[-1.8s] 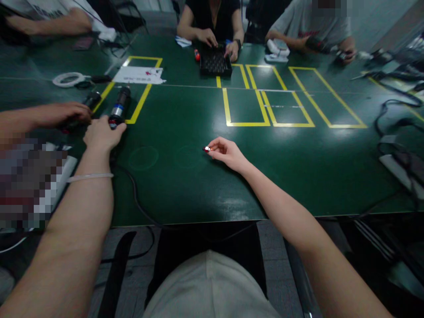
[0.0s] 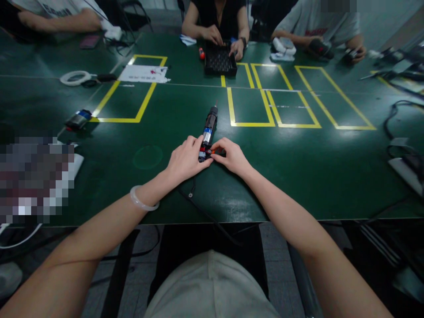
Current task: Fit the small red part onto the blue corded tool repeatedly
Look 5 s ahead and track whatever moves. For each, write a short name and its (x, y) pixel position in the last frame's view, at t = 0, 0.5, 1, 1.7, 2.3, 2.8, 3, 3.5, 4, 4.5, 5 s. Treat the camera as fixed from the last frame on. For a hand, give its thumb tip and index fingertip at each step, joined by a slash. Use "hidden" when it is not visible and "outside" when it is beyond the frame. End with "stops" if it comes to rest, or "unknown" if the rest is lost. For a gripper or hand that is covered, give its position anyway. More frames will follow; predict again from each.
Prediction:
black and blue corded electric screwdriver: (208, 133) (207, 133) (207, 132) (147, 110) (118, 107) (118, 107) (120, 105) (118, 109) stops
small red part: (210, 152) (207, 151) (203, 150) (146, 126) (120, 122) (115, 118) (116, 115) (203, 155) (207, 159) (208, 155) (208, 153)
left hand: (210, 159)/(204, 138) (210, 157)/(203, 138) (205, 153)/(200, 134) (156, 124)/(138, 114) (128, 124)/(111, 114) (124, 123)/(115, 118) (123, 116)/(118, 112) (205, 152)/(212, 141) (208, 154)/(215, 141) (209, 154)/(207, 157) (208, 156)/(206, 154)
right hand: (213, 156)/(212, 153) (213, 155)/(210, 152) (212, 157)/(207, 153) (216, 153)/(213, 153) (216, 154)/(213, 155) (216, 154)/(212, 155) (215, 154)/(213, 155) (214, 155)/(210, 152) (207, 162)/(207, 158) (209, 160)/(209, 155) (209, 156)/(210, 154)

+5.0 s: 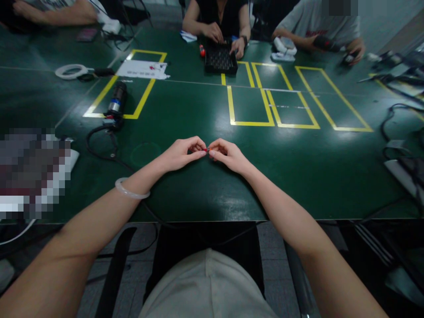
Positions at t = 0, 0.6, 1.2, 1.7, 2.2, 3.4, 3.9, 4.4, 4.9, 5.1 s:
black and blue corded electric screwdriver: (116, 104) (116, 104) (116, 104) (116, 104) (116, 104) (119, 103) (177, 116) (211, 131) stops
left hand: (207, 154)/(205, 152) (207, 156)/(206, 152) (207, 155)/(206, 152) (206, 154)/(206, 151) (206, 155)/(205, 150) (136, 124)/(116, 114) (181, 141)/(176, 123) (208, 157)/(208, 137) (210, 155)/(208, 138) (211, 153)/(207, 136)

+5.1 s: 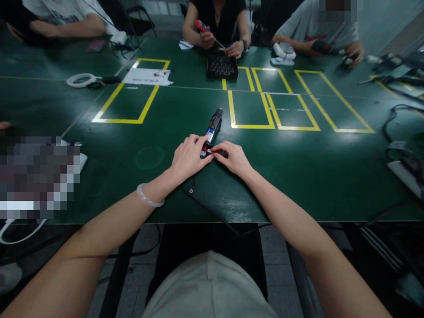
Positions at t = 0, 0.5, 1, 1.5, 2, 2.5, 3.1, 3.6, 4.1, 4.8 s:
black and blue corded electric screwdriver: (211, 133) (210, 132) (179, 117) (131, 108) (120, 107) (119, 106) (120, 107) (122, 109) (150, 119) (194, 131)
small red part: (209, 151) (205, 149) (178, 132) (135, 121) (130, 120) (129, 119) (130, 121) (132, 123) (156, 136) (195, 150)
left hand: (212, 155)/(208, 139) (209, 153)/(205, 135) (184, 134)/(175, 119) (145, 122)/(128, 112) (136, 119)/(127, 115) (136, 121)/(125, 114) (137, 122)/(127, 116) (141, 124)/(130, 118) (160, 139)/(156, 130) (196, 153)/(195, 147)

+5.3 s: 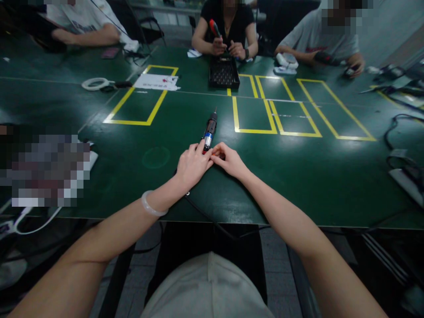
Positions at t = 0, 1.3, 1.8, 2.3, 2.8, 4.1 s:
left hand: (211, 159)/(213, 149) (215, 159)/(215, 157) (214, 160)/(215, 155) (211, 158)/(211, 154) (211, 155)/(209, 154) (211, 164)/(210, 141)

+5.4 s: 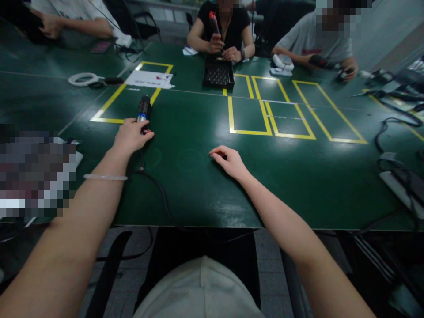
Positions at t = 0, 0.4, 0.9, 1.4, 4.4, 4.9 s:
black and blue corded electric screwdriver: (143, 115) (114, 108) (113, 108) (112, 108) (104, 107) (104, 107)
small red part: (146, 132) hidden hidden hidden (130, 123) (156, 130)
left hand: (154, 133)/(148, 123) (130, 125)/(120, 117) (138, 122)/(125, 119) (133, 124)/(122, 118) unknown

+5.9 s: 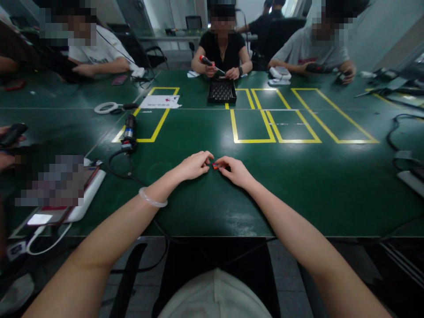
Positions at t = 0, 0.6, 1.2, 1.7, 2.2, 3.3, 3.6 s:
black and blue corded electric screwdriver: (129, 133) (129, 133) (129, 133) (129, 133) (130, 130) (210, 151) (209, 150)
left hand: (209, 168)/(214, 161) (220, 169)/(219, 162) (217, 168)/(216, 164) (216, 166)/(215, 163) (148, 135)/(135, 143) (218, 172)/(215, 153) (216, 171)/(216, 157)

